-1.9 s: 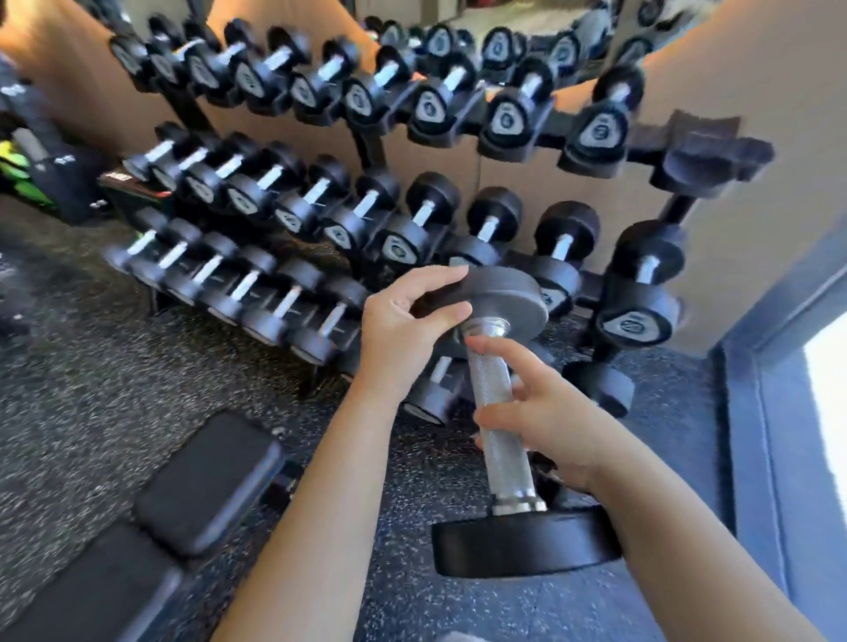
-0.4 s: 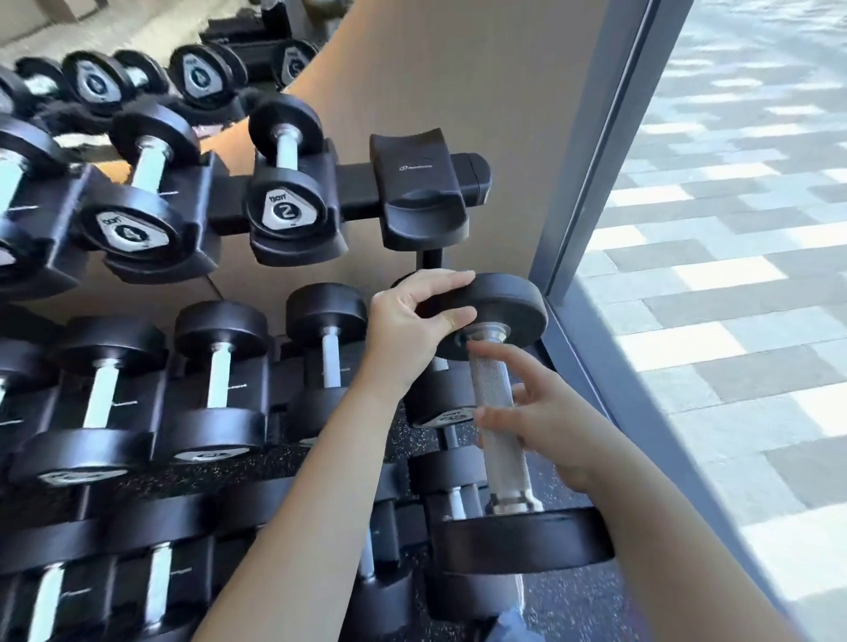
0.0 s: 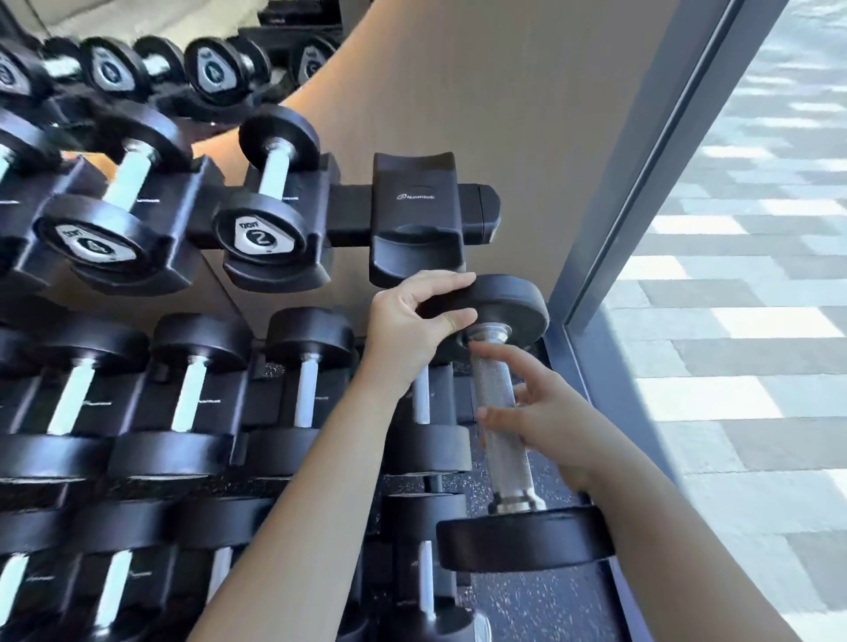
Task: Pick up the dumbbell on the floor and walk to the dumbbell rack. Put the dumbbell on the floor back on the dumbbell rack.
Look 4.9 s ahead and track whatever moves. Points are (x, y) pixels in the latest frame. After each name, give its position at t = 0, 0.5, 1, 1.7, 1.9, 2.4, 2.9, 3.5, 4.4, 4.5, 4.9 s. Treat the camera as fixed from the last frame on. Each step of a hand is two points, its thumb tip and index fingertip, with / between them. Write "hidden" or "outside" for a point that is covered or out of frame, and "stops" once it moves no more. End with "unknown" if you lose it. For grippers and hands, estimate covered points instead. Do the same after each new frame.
black dumbbell with chrome handle: (502, 421) (462, 285) (426, 197) (430, 175) (424, 179) (415, 177) (410, 165) (412, 172) stops
left hand: (476, 312)/(478, 273) (443, 212)/(443, 171) (413, 132)/(412, 96) (421, 117)/(424, 88) (410, 125)/(412, 99) (390, 155)/(395, 130) (399, 192)/(406, 172) (395, 220)/(393, 184) (401, 216)/(405, 183) (401, 215)/(404, 183) (409, 215)/(413, 187)
right hand: (473, 410)/(458, 347) (445, 281)/(437, 229) (413, 200)/(404, 151) (419, 176)/(414, 132) (412, 179)/(409, 142) (408, 187)/(406, 157) (419, 190)/(416, 166) (427, 218)/(419, 190) (440, 226)/(437, 196) (441, 227)/(438, 197) (449, 231)/(447, 201)

